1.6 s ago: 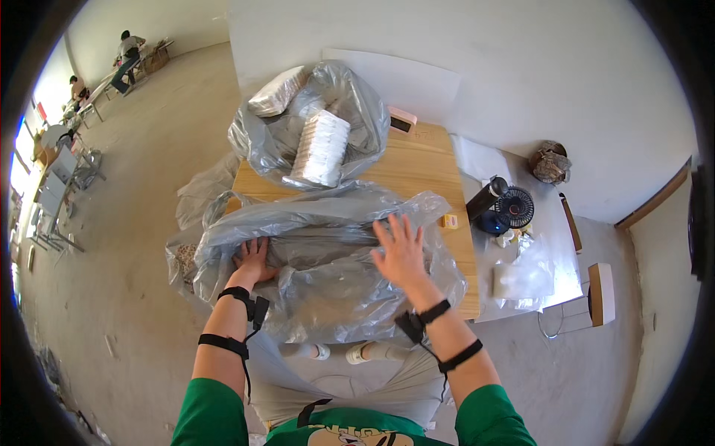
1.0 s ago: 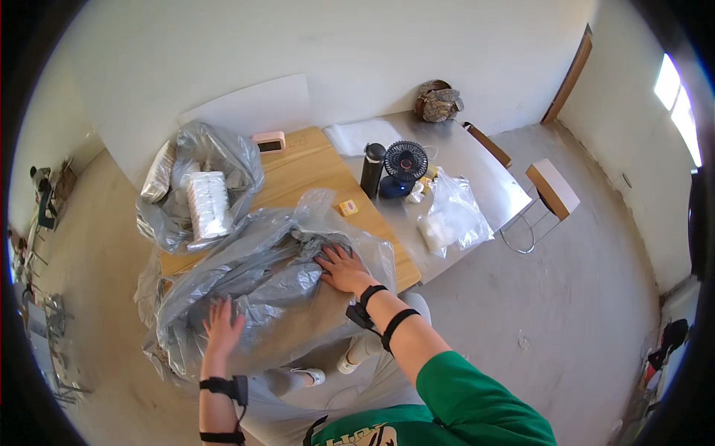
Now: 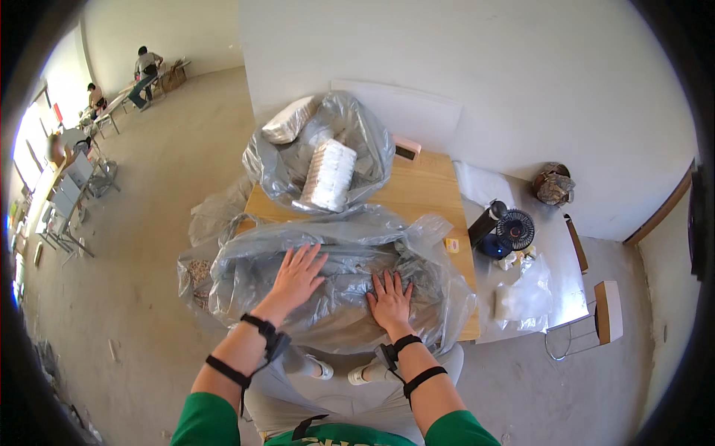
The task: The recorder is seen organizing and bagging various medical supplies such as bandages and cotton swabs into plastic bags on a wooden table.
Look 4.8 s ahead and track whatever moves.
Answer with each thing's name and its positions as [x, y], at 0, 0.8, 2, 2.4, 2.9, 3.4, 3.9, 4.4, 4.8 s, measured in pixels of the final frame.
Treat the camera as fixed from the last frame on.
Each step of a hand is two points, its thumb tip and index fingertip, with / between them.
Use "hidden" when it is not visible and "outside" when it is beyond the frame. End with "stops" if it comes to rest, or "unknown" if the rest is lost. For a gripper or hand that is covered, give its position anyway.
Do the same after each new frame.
large gray plastic bag: [338, 284] [336, 277] [321, 279] [330, 276] [331, 249] stops
wrapped white bundle of cotton swab packets: [330, 175] [328, 176] [412, 261] stops
clear zip bag for cotton swab packets: [288, 120] [288, 120] [288, 120] [288, 120] [288, 120] [282, 119] [309, 103] [309, 298] [325, 295]
left hand: [323, 281]/[324, 256] [320, 195]/[297, 173] [385, 269]/[383, 263] [306, 236]/[308, 228] [320, 170]/[323, 159] [271, 132]/[274, 137] [278, 90]/[275, 100] [305, 273]/[291, 271] [310, 268]/[300, 265]
right hand: [371, 295]/[377, 275] [371, 297]/[376, 278] [385, 328]/[383, 316] [352, 302]/[353, 287] [353, 307]/[354, 292] [351, 309]/[351, 293] [352, 309]/[354, 293] [365, 290]/[359, 285] [358, 287]/[364, 273]

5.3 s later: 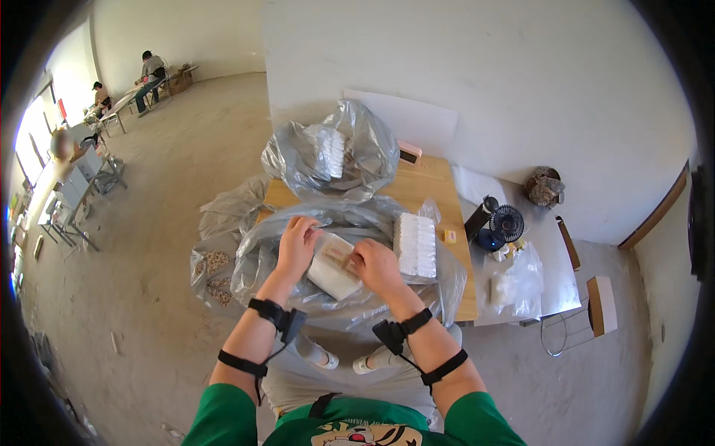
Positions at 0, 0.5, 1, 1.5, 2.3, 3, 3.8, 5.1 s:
large gray plastic bag: [346, 225] [346, 225] [346, 225] [346, 225] [346, 225] [346, 225] [326, 274] hidden
clear zip bag for cotton swab packets: [335, 265] [342, 279] [347, 276] [346, 270] [345, 265] [334, 265] [353, 229] [332, 214]
left hand: [321, 232]/[316, 233] [349, 255]/[342, 261] [352, 258]/[347, 262] [344, 262]/[340, 266] [335, 257]/[316, 243] [300, 252]/[311, 253] [310, 274]/[301, 264] unknown
right hand: [355, 257]/[358, 253] [354, 268]/[356, 265] [358, 264]/[360, 261] [352, 262]/[357, 265] [368, 249]/[371, 253] [374, 279]/[370, 277] [374, 227]/[386, 206] [353, 197]/[362, 182]

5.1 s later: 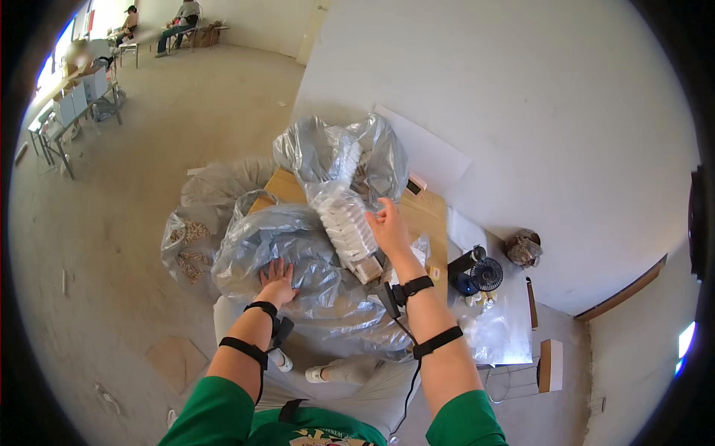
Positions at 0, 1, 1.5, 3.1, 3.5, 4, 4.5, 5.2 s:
clear zip bag for cotton swab packets: [346, 226] [312, 218] [324, 217] [366, 218] [364, 210] [375, 180] [382, 212] [395, 302]
right hand: [368, 215]/[380, 203] [296, 191]/[296, 181] [324, 184]/[329, 183] [404, 206]/[404, 197] [418, 198]/[417, 197] [436, 176]/[435, 175] [423, 188]/[422, 190] [452, 285]/[449, 289]

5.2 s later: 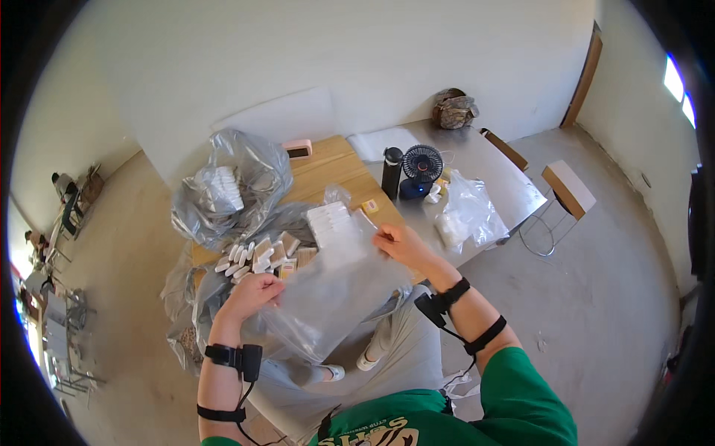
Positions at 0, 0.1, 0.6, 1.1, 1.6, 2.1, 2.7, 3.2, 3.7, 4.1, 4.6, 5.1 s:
clear zip bag for cotton swab packets: [332, 295] [332, 296] [331, 296] [339, 286] [387, 263] [521, 226] [498, 187] [480, 219] [478, 214] stops
left hand: [281, 286]/[281, 291] [292, 290]/[291, 292] [270, 286]/[274, 293] [289, 301]/[290, 304] [297, 295]/[290, 293] [307, 312]/[293, 295] [310, 313]/[296, 296] unknown
right hand: [373, 236]/[376, 239] [373, 238]/[373, 248] [379, 254]/[379, 267] [396, 258]/[393, 270] [437, 267]/[434, 272] [548, 202]/[543, 202] [507, 204]/[505, 205] [493, 248]/[497, 247] [490, 235]/[497, 244] [471, 239]/[483, 230] [474, 246]/[482, 231] [399, 272]/[397, 265]

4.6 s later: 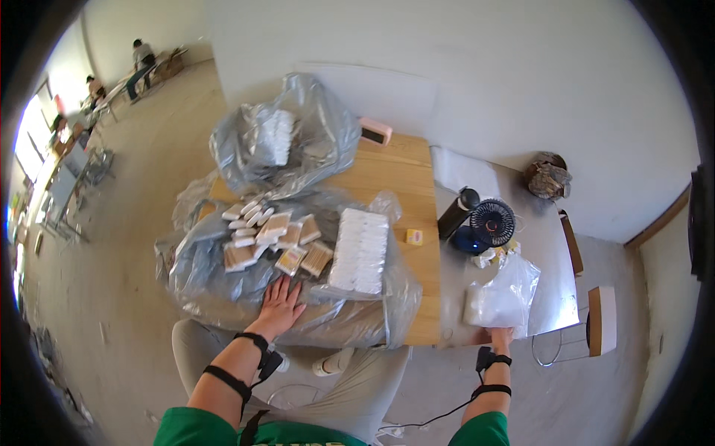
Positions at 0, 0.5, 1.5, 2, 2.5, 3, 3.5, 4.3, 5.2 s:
large gray plastic bag: [307, 290] [307, 290] [298, 286] [293, 284] [296, 282] [289, 288] [281, 289] [266, 293] [261, 288]
right hand: [492, 329]/[508, 318] [408, 324]/[410, 317] unknown

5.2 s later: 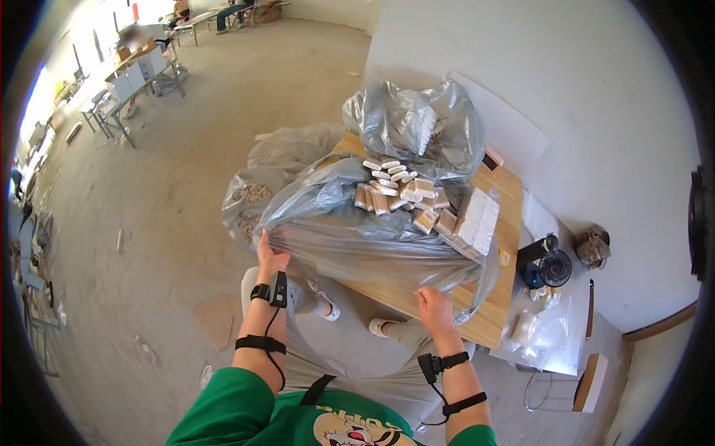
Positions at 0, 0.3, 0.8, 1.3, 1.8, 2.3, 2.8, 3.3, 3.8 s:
large gray plastic bag: [374, 236] [382, 240] [408, 244] [400, 242] stops
small cotton swab packet with yellow label: [426, 220] [426, 220] [426, 220] [426, 220] [426, 220] [429, 243] [414, 269] [408, 267] [409, 272]
left hand: [262, 228]/[272, 226] [277, 211]/[270, 199] [359, 270]/[376, 237] [346, 260]/[347, 255] [363, 269]/[375, 253] [366, 283]/[387, 264] [398, 261]/[391, 265] [401, 271]/[396, 266] [409, 279]/[400, 269]
right hand: [419, 295]/[421, 294] [457, 296]/[458, 297] [427, 302]/[435, 278] [432, 298]/[428, 288] [419, 243]/[422, 234] [433, 254]/[435, 249] [425, 270]/[434, 260] [406, 278]/[409, 271] [411, 283]/[415, 272]

